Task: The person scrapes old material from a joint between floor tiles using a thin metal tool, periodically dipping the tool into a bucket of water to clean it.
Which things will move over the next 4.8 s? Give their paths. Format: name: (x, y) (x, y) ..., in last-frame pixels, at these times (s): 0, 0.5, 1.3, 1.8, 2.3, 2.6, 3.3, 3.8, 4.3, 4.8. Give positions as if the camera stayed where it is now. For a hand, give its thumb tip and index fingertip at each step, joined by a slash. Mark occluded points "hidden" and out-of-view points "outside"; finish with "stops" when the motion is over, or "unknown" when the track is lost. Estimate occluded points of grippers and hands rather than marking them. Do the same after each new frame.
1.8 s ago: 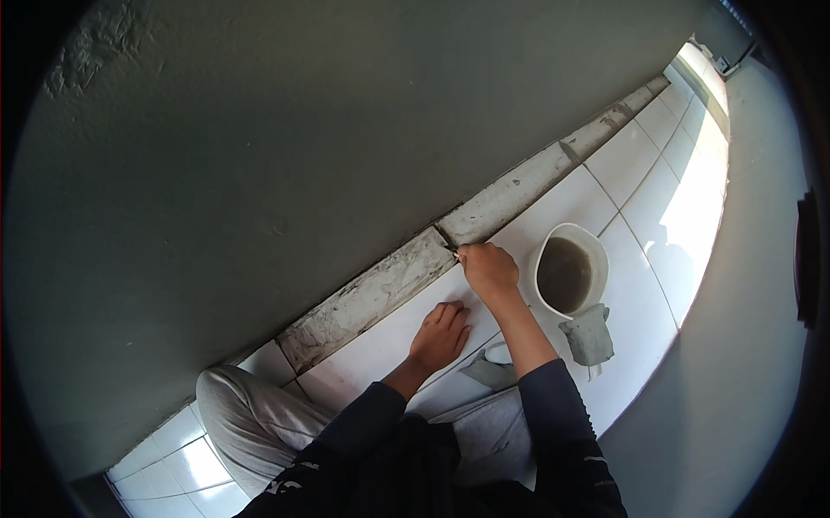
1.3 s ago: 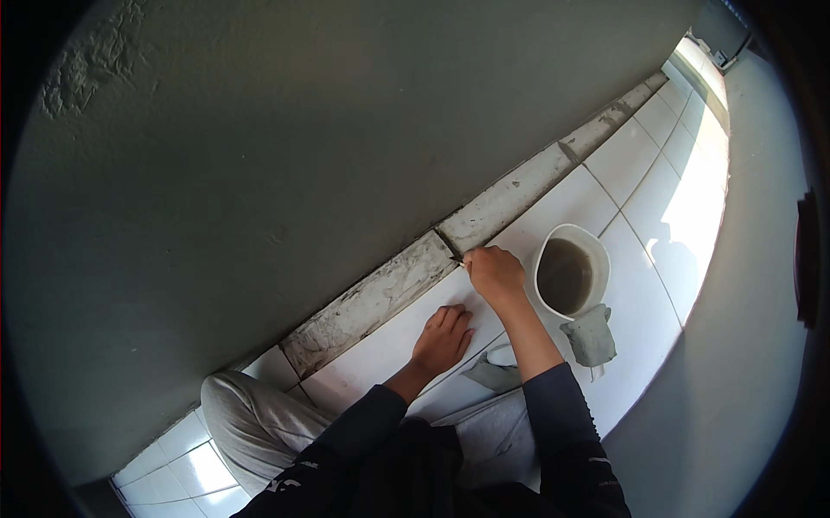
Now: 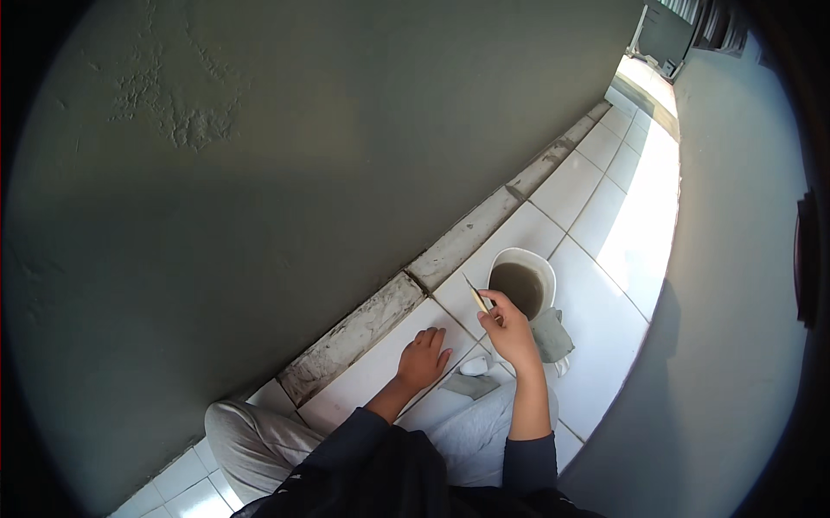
thin brush-like tool with pale handle and dark tip: (479, 298) (509, 290) (401, 327) (360, 340) (363, 327) (364, 326) (367, 324) (341, 346) (327, 358) (328, 360)
left hand: (452, 352)/(447, 330) (493, 326)/(493, 308) (384, 411)/(381, 385) (350, 387)/(358, 385) (354, 388)/(361, 386) (357, 390)/(366, 389) (351, 389)/(357, 389) (342, 389)/(344, 388) (324, 392)/(326, 391) (323, 395)/(325, 395)
right hand: (482, 313)/(482, 295) (513, 301)/(516, 288) (421, 342)/(409, 320) (367, 350)/(365, 342) (371, 339)/(371, 335) (372, 338)/(372, 334) (370, 343)/(365, 333) (357, 359)/(350, 348) (346, 364)/(341, 355) (344, 368)/(340, 361)

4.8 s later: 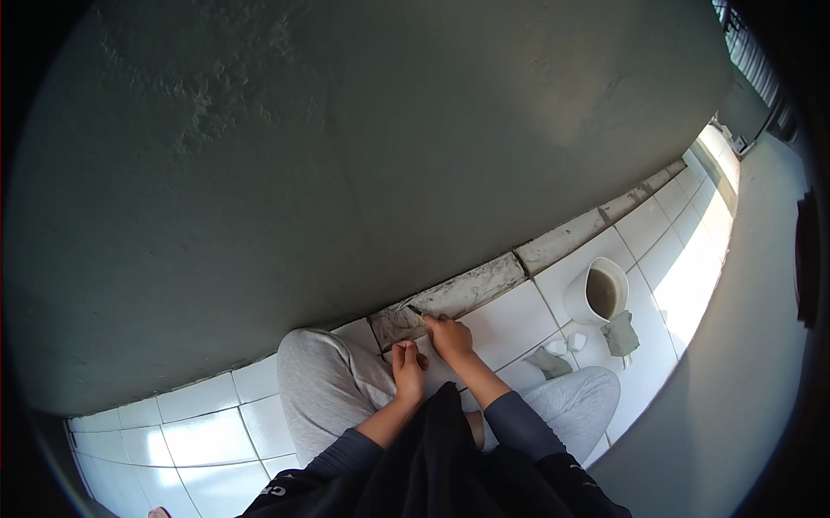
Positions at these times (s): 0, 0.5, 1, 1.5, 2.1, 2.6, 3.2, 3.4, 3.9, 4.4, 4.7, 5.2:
thin brush-like tool with pale handle and dark tip: (420, 313) (431, 319) (438, 318) (452, 314) (452, 315) (448, 317) (451, 308) (434, 317) (457, 293) (443, 302) (435, 303) (416, 312)
left hand: (413, 344)/(415, 345) (429, 347)/(432, 348) (433, 349)/(435, 350) (444, 353)/(446, 354) (445, 352)/(447, 354) (445, 352)/(447, 354) (441, 351)/(442, 351) (436, 350)/(437, 349) (436, 349)/(436, 348) (426, 345)/(426, 344) (422, 344)/(422, 343) (414, 344)/(416, 344)
right hand: (435, 324)/(431, 317) (449, 325)/(449, 319) (456, 322)/(454, 318) (465, 320)/(464, 318) (462, 321)/(461, 323) (457, 321)/(457, 321) (458, 316)/(459, 313) (450, 322)/(450, 320) (454, 311)/(454, 304) (453, 316)/(452, 304) (445, 319)/(443, 306) (430, 324)/(429, 313)

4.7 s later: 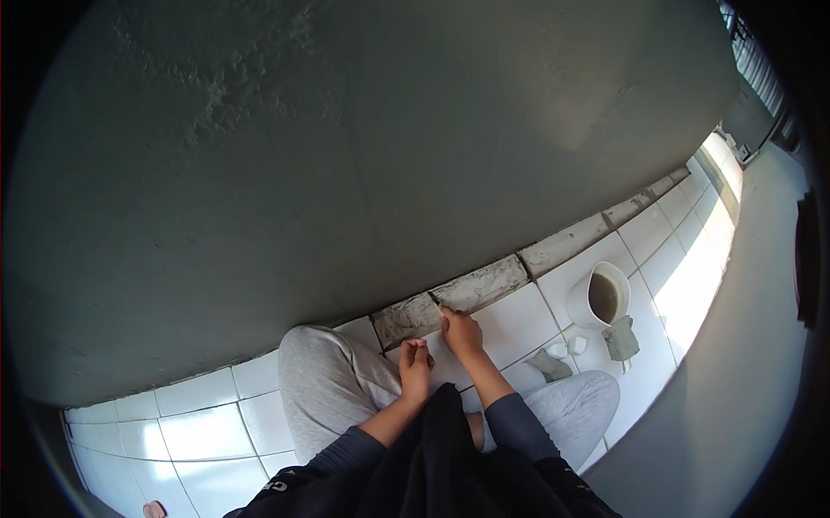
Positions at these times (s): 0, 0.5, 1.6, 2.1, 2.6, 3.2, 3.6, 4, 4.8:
thin brush-like tool with pale handle and dark tip: (437, 303) (417, 312) (417, 313) (466, 293) (478, 303) (496, 279) (474, 286) (478, 284) (574, 275)
left hand: (423, 344)/(423, 343) (416, 344)/(417, 344) (425, 347)/(427, 347) (462, 365)/(464, 366) (466, 368)/(468, 370) (471, 365)/(476, 369) (470, 363)/(478, 367) (458, 357)/(467, 358) (468, 358)/(475, 362)
right hand: (446, 319)/(444, 307) (432, 325)/(430, 313) (431, 325)/(426, 313) (480, 305)/(479, 296) (486, 315)/(484, 309) (499, 295)/(497, 287) (486, 298)/(483, 290) (482, 301)/(480, 292) (576, 290)/(580, 276)

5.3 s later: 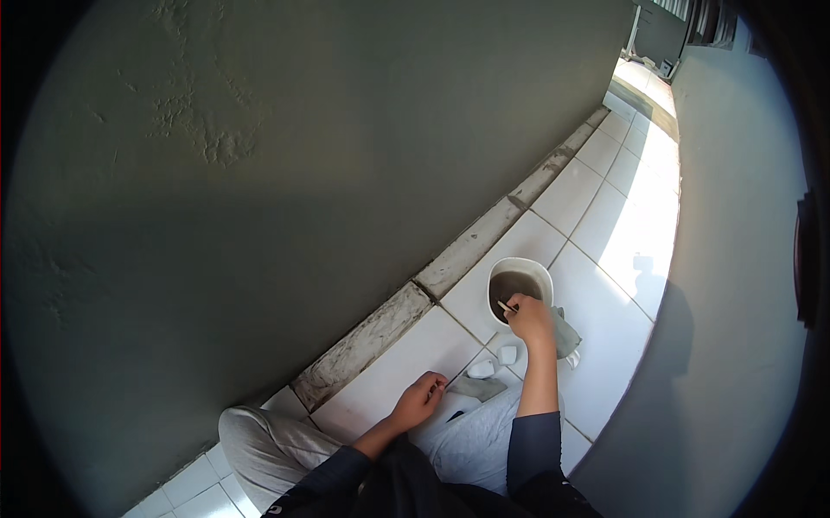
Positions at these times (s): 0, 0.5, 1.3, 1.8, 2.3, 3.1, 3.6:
thin brush-like tool with pale handle and dark tip: (506, 308) (431, 297) (426, 300) (426, 294) stops
left hand: (442, 388)/(444, 384) (432, 383)/(432, 367) stops
right hand: (512, 310)/(517, 302) (443, 311)/(445, 298) (433, 314)/(433, 309) (432, 304)/(432, 301) (432, 297)/(430, 298) stops

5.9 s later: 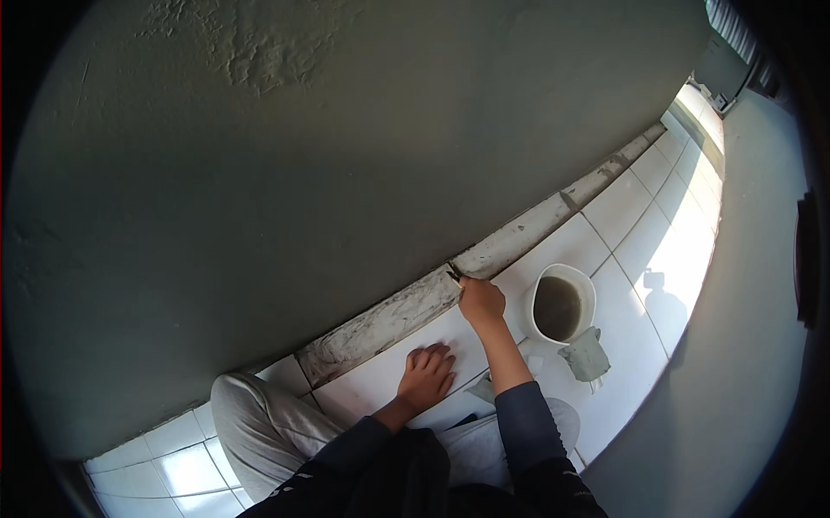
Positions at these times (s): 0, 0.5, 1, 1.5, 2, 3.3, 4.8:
thin brush-like tool with pale handle and dark tip: (458, 280) (459, 299) (460, 302) (456, 280) (461, 291) (459, 289) (418, 296)
right hand: (469, 290)/(466, 290) (467, 309)/(465, 305) (470, 320)/(469, 309) (465, 291)/(464, 291) (471, 294)/(470, 295) (469, 293)/(468, 295) (431, 304)/(432, 302)

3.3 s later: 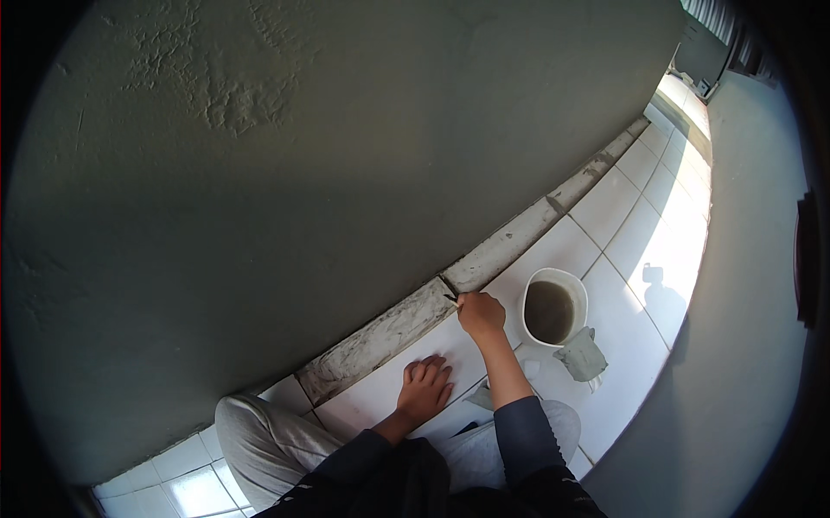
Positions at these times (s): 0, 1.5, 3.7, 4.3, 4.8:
thin brush-like tool with pale handle and dark tip: (454, 300) (414, 310) (451, 291) (458, 300) (460, 297)
right hand: (465, 303)/(464, 306) (428, 317)/(428, 314) (463, 301)/(462, 301) (467, 304)/(466, 304) (471, 304)/(469, 306)

